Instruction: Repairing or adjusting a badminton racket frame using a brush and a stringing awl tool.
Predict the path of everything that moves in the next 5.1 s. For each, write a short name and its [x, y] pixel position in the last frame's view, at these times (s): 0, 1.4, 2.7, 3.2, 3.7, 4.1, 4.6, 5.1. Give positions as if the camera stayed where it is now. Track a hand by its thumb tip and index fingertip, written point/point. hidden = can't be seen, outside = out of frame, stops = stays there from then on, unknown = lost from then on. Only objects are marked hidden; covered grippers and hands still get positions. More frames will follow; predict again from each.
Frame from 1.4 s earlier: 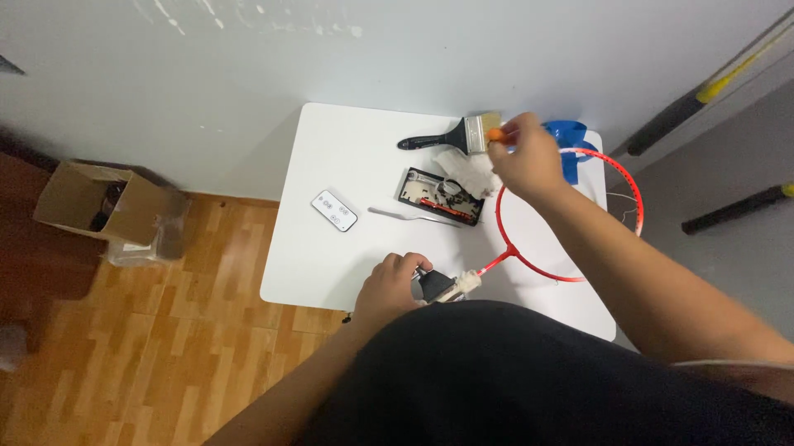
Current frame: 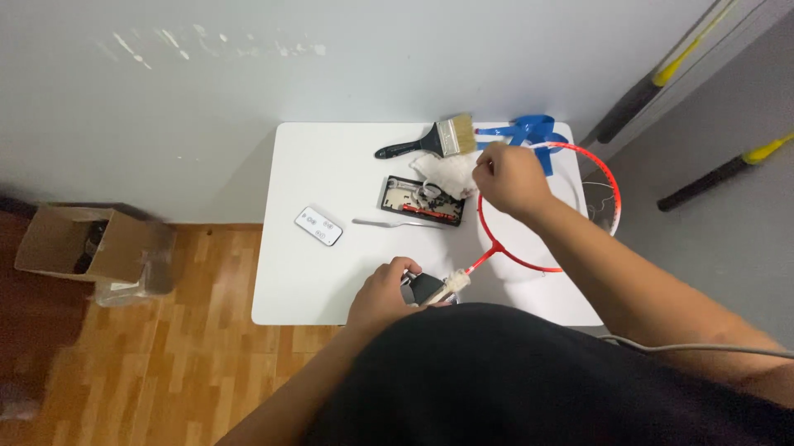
orange-handled stringing awl: [488, 166] [481, 194] hidden hidden hidden hidden hidden hidden
right hand: [482, 172]/[485, 171] [475, 202]/[479, 194] [486, 253]/[494, 244] [493, 262]/[502, 255] [532, 267]/[537, 263] [615, 223]/[625, 224] [615, 180]/[623, 186] [566, 148]/[573, 145]

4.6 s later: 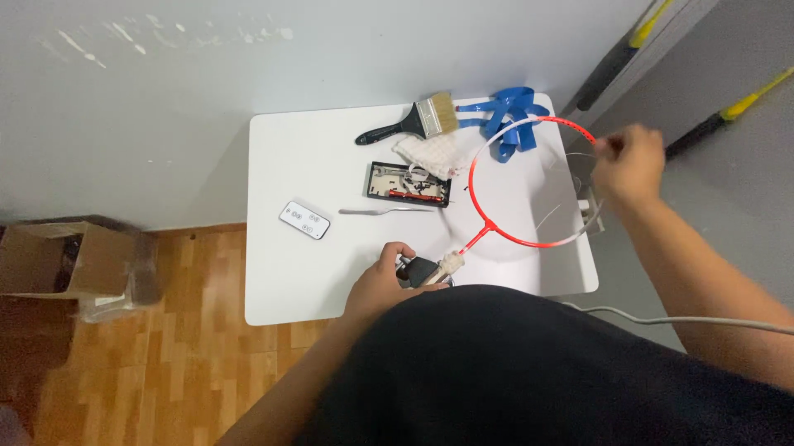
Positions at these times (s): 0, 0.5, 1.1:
right hand: [600, 145]/[609, 150] [550, 116]/[556, 113] [415, 201]/[414, 194]

